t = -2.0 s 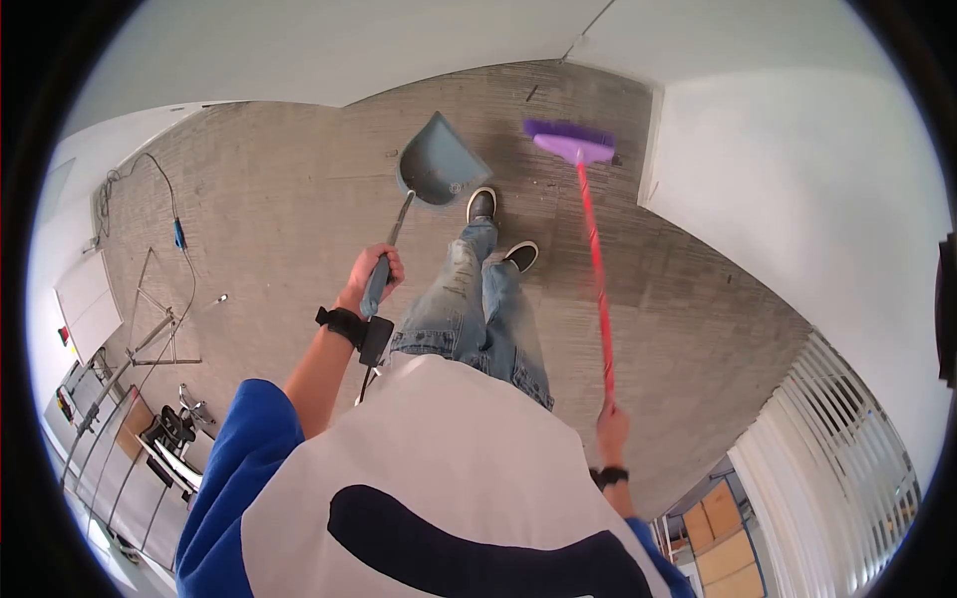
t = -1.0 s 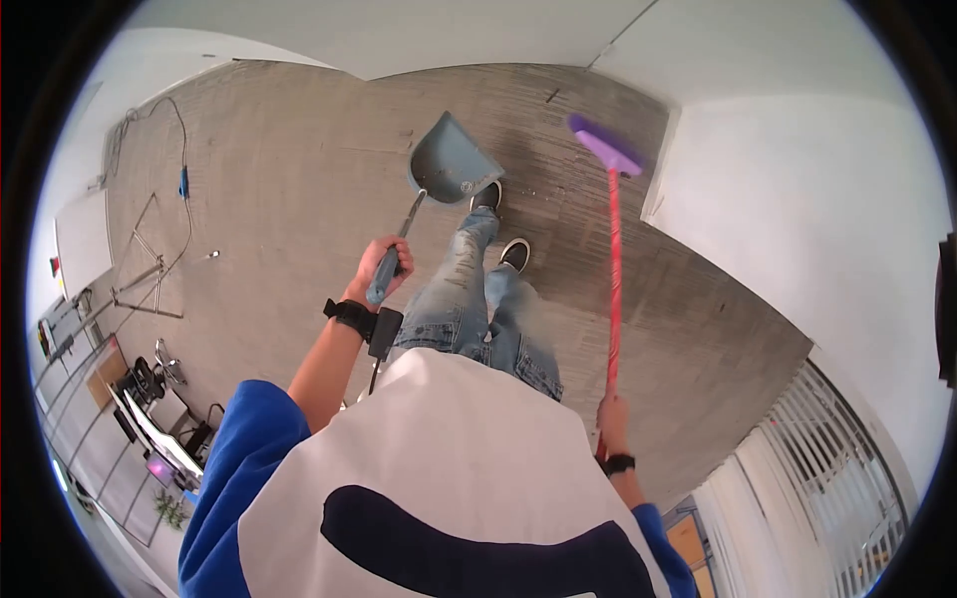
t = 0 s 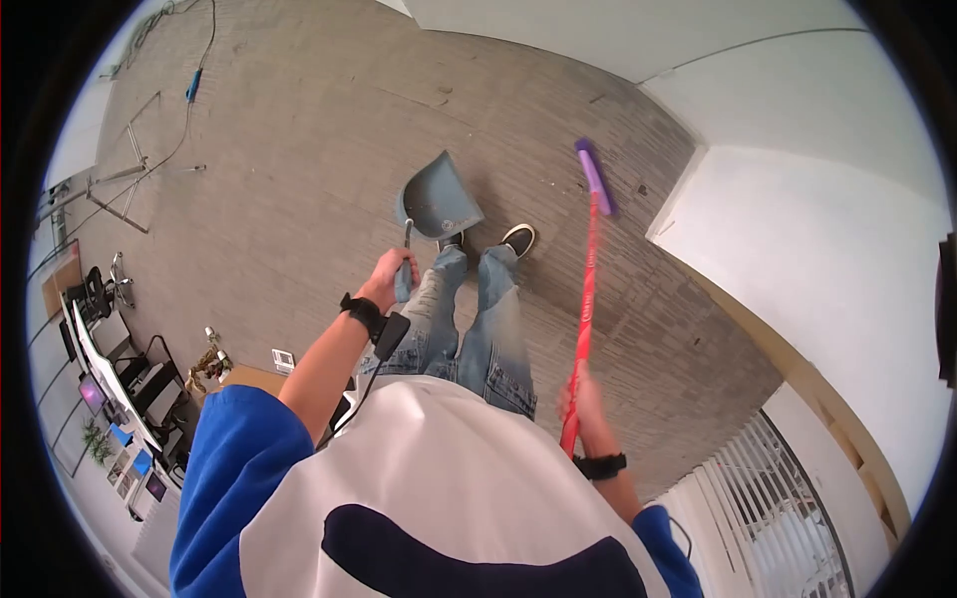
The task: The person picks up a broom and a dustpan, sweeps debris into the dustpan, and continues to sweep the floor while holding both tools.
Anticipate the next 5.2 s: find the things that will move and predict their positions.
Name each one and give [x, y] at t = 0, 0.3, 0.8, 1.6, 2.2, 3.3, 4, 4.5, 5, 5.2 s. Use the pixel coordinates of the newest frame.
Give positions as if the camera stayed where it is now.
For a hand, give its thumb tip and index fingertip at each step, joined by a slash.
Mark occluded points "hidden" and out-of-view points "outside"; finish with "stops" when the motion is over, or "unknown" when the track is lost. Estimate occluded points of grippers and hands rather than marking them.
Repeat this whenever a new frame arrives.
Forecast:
broom with red handle and purple head: [591, 266] [580, 248] [619, 233] [617, 228] [608, 225] [615, 223] [535, 262] [562, 246] [512, 264] [494, 267]
gray-blue long-handled dustpan: [437, 202] [457, 194] [482, 186] [454, 178] [473, 184] [466, 190] [471, 195] [464, 200] stops
left hand: [412, 253]/[410, 258] [443, 229]/[441, 235] [489, 222]/[488, 224] [446, 222]/[448, 203] [457, 204]/[457, 211] [470, 224]/[469, 229] [479, 240]/[476, 243] [473, 242]/[472, 245] [472, 241]/[470, 242] [465, 239]/[466, 241]
right hand: [586, 360]/[570, 386] [593, 380]/[573, 401] [628, 274]/[614, 289] [618, 234]/[615, 240] [603, 232]/[604, 232] [617, 223]/[613, 226] [536, 278]/[540, 274] [571, 265]/[570, 258] [514, 284]/[521, 277] [515, 310]/[519, 304]

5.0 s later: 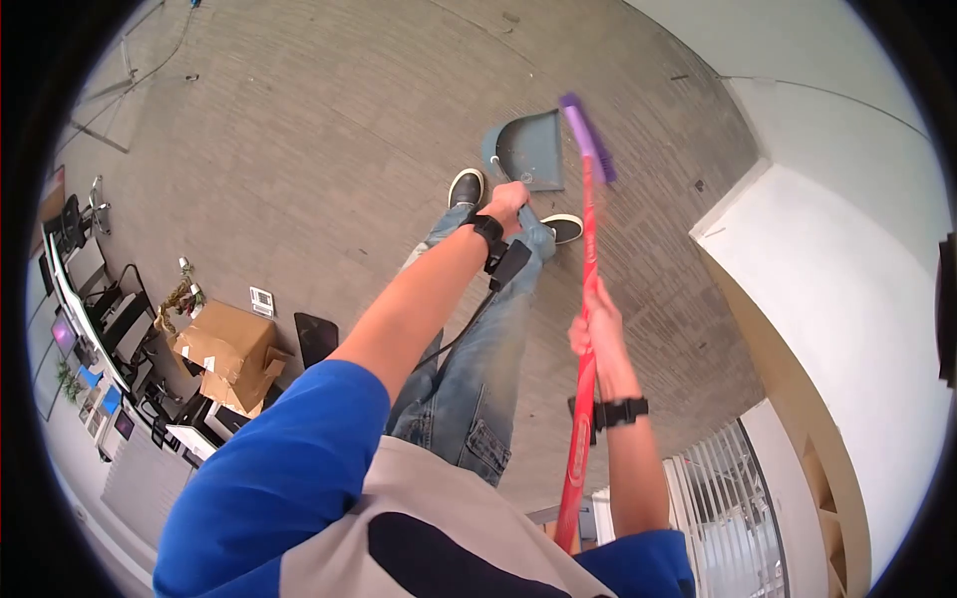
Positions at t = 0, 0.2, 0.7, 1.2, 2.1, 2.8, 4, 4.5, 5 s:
broom with red handle and purple head: [591, 262] [576, 268] [625, 246] [614, 261] [627, 251] [564, 269] [615, 179] [513, 219] [592, 152]
gray-blue long-handled dustpan: [525, 152] [515, 154] [515, 152] [502, 148] [497, 147] [496, 151] [464, 121] [449, 125] [445, 120]
left hand: [525, 209]/[522, 210] [516, 204]/[517, 207] [516, 204]/[514, 204] [506, 203]/[505, 209] [494, 196]/[494, 201] [493, 198]/[492, 202] [464, 164]/[461, 165] [451, 163]/[448, 165] [438, 162]/[436, 164]
right hand: [592, 292]/[595, 279] [602, 339]/[598, 322] [624, 256]/[628, 247] [632, 330]/[628, 311] [638, 304]/[638, 286] [585, 354]/[587, 330] [621, 234]/[628, 214] [525, 317]/[536, 285] [592, 201]/[602, 185]

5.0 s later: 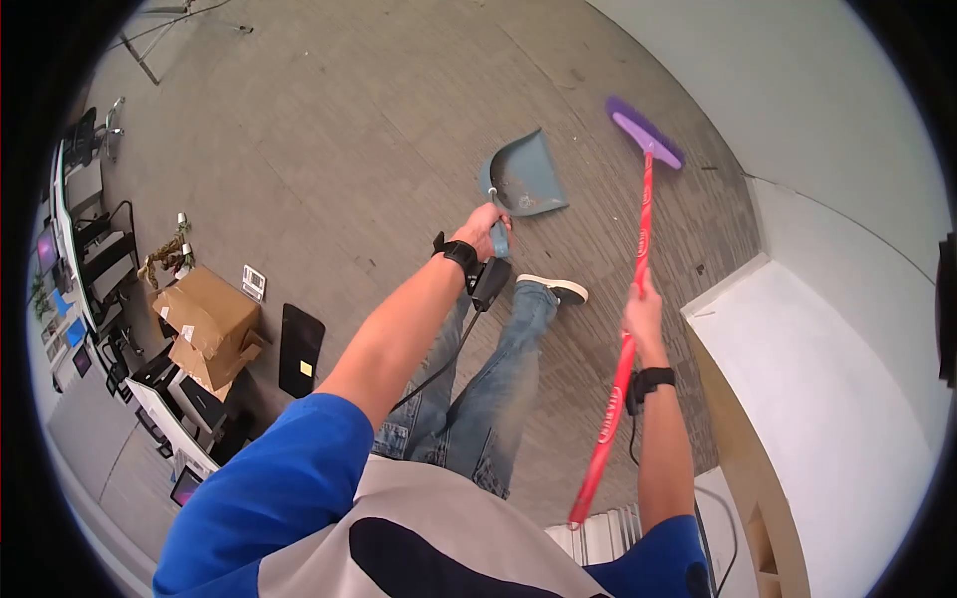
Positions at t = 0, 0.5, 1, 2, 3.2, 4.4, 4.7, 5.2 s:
broom with red handle and purple head: [644, 247] [576, 308] [574, 287] [563, 307] [648, 334] [632, 364] [612, 360] [525, 372]
gray-blue long-handled dustpan: [522, 176] [516, 184] [524, 180] [533, 187] [595, 216] [518, 246] [518, 259] [503, 253]
left hand: [504, 214]/[504, 216] [499, 223]/[495, 225] [504, 218]/[503, 220] [504, 224]/[501, 226] [578, 254]/[578, 246] [462, 266]/[456, 271] [489, 279]/[485, 288] [496, 303]/[493, 296]
right hand: [635, 290]/[644, 275] [579, 412]/[590, 383] [558, 352]/[576, 323] [552, 377]/[575, 341] [639, 357]/[640, 347] [635, 371]/[630, 374] [609, 377]/[607, 367] [524, 383]/[512, 394]

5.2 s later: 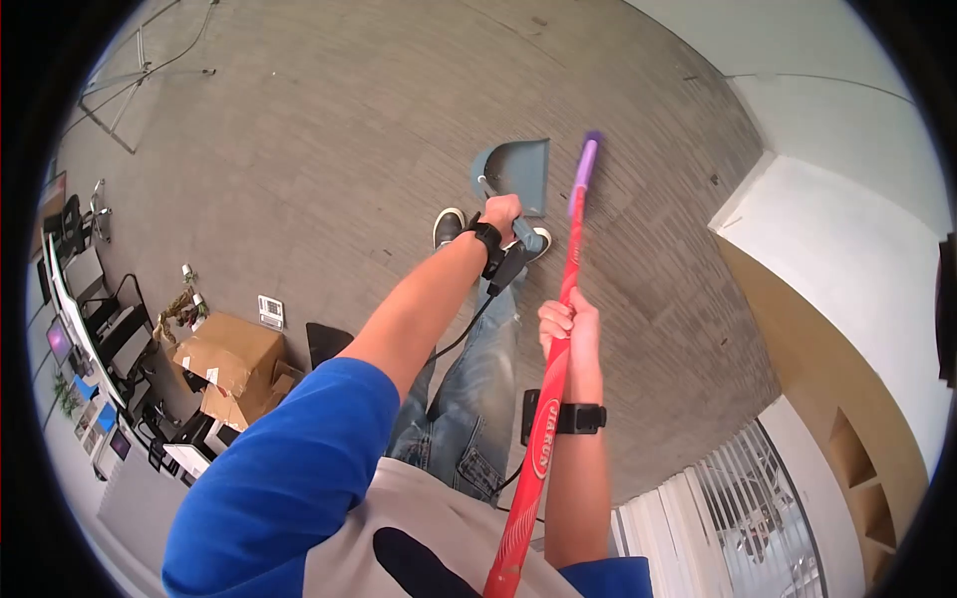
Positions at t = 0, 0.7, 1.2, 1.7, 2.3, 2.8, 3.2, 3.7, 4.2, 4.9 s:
broom with red handle and purple head: [571, 269] [604, 259] [545, 300] [651, 343] [571, 275] [328, 36] outside hidden hidden hidden
gray-blue long-handled dustpan: [511, 175] [497, 177] [476, 177] [356, 182] [277, 287] [288, 304] [225, 212] [142, 82] hidden hidden
left hand: [518, 229]/[513, 222] [476, 221]/[475, 225] [445, 222]/[444, 228] [301, 307]/[296, 315] [287, 399]/[284, 411] [283, 376]/[279, 385] [190, 271]/[185, 277] [102, 122]/[97, 127] unknown
right hand: [572, 284]/[563, 298] [606, 276]/[602, 265] [573, 345]/[563, 336] [656, 367]/[645, 381] [599, 258]/[571, 257] [348, 10]/[332, 30] unknown

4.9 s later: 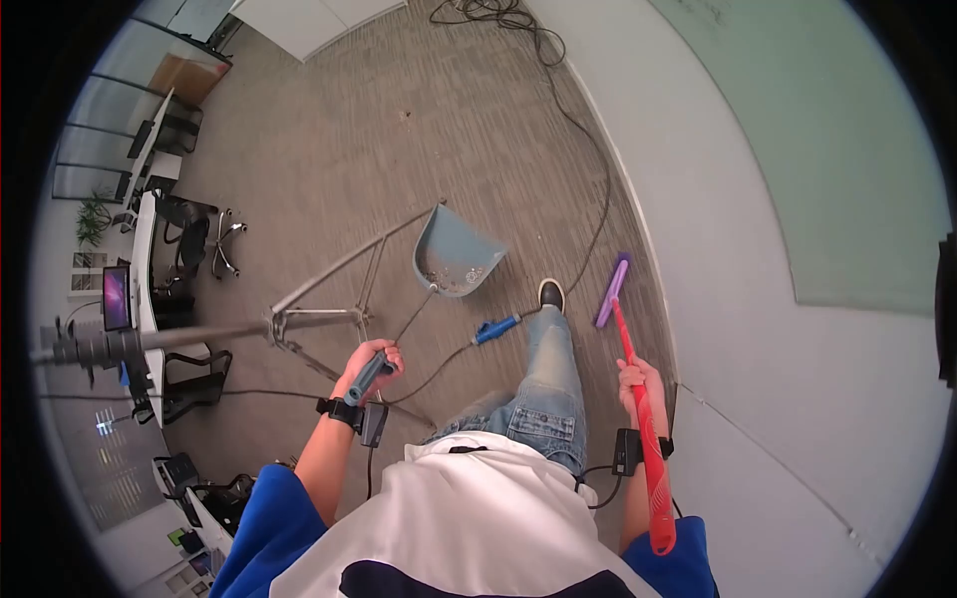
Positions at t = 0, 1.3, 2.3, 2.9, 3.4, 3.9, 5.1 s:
broom with red handle and purple head: [628, 348] [489, 103] [514, 91] [452, 57] [459, 96] [455, 70] [415, 51]
gray-blue long-handled dustpan: [453, 256] [381, 164] stops
left hand: [391, 342]/[396, 345] [302, 129]/[308, 130] [469, 54]/[464, 55] [368, 24]/[369, 30] [402, 64]/[403, 69] [377, 49]/[385, 56] [334, 34]/[347, 48]
right hand: [636, 357]/[622, 362] [496, 102]/[490, 101] [510, 127]/[508, 129] [442, 94]/[439, 95] [462, 123]/[461, 129] [451, 105]/[450, 108] [407, 89]/[408, 93]

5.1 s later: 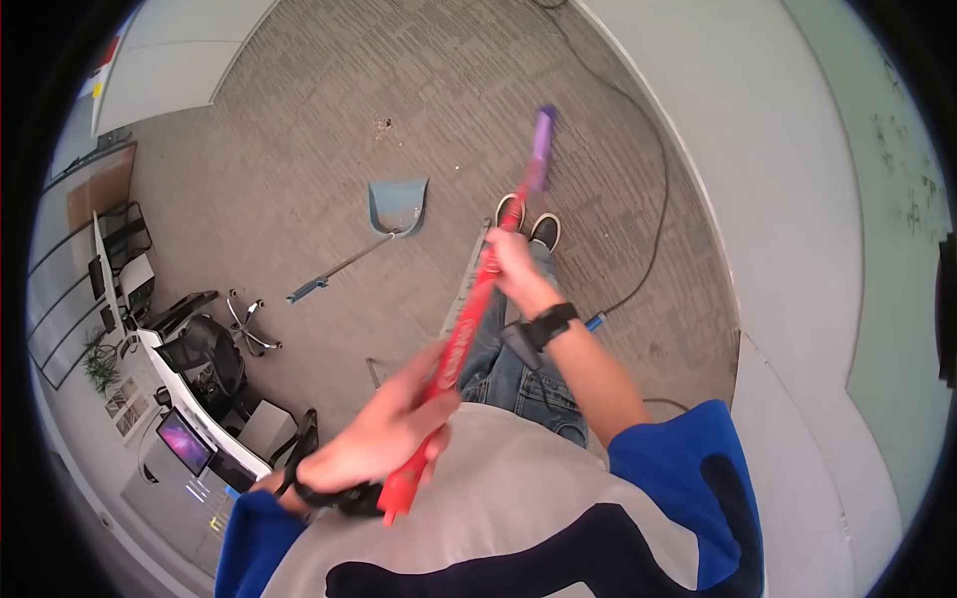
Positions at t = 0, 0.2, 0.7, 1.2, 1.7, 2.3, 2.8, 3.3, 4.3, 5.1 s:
broom with red handle and purple head: [511, 221] [468, 203] [563, 246] [455, 176] [516, 131] [450, 72] [339, 88] outside outside [354, 34]
left hand: [457, 407]/[456, 356] [425, 433]/[414, 361] [499, 294]/[509, 291] [363, 362]/[381, 310] [404, 176]/[417, 177] [297, 141]/[334, 133] [196, 184]/[236, 166] [332, 24]/[363, 18] [291, 7]/[317, 0] [237, 75]/[265, 67]
right hand: [487, 235]/[489, 240] [449, 218]/[452, 224] [565, 225]/[568, 228] [448, 189]/[450, 193] [521, 154]/[521, 157] [467, 113]/[470, 115] [355, 134]/[355, 142] [472, 42]/[471, 45] [431, 34]/[431, 34] [391, 79]/[393, 77]

